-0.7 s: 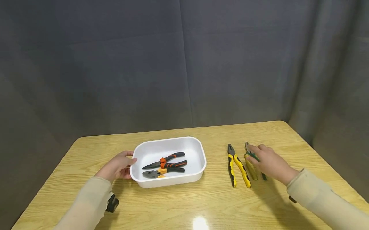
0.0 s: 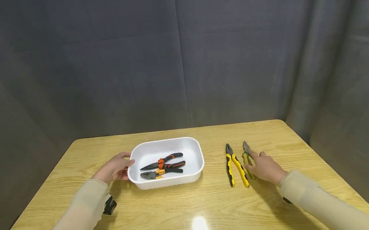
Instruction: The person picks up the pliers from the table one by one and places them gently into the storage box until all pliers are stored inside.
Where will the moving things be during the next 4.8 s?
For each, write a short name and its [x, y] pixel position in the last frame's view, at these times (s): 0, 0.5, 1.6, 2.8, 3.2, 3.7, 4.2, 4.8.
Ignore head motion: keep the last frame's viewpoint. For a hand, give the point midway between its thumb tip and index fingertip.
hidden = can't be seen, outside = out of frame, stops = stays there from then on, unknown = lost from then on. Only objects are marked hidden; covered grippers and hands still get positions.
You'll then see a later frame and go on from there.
green and yellow pliers: [249, 159] [249, 158] [251, 155] [250, 148] [244, 144] [233, 142] [222, 143] [212, 144]
right hand: [243, 155] [244, 155] [247, 151] [243, 147] [239, 144] [229, 143] [218, 143] [210, 145]

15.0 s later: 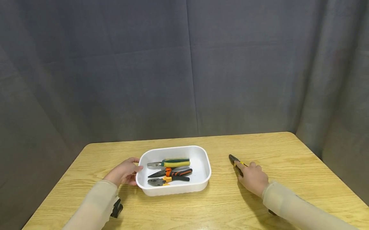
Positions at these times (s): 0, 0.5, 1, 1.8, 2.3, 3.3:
yellow and black pliers: [241, 169] [243, 162] [241, 156] [230, 149] [220, 150] hidden
right hand: [235, 166] [236, 162] [235, 157] [225, 152] [216, 153] unknown

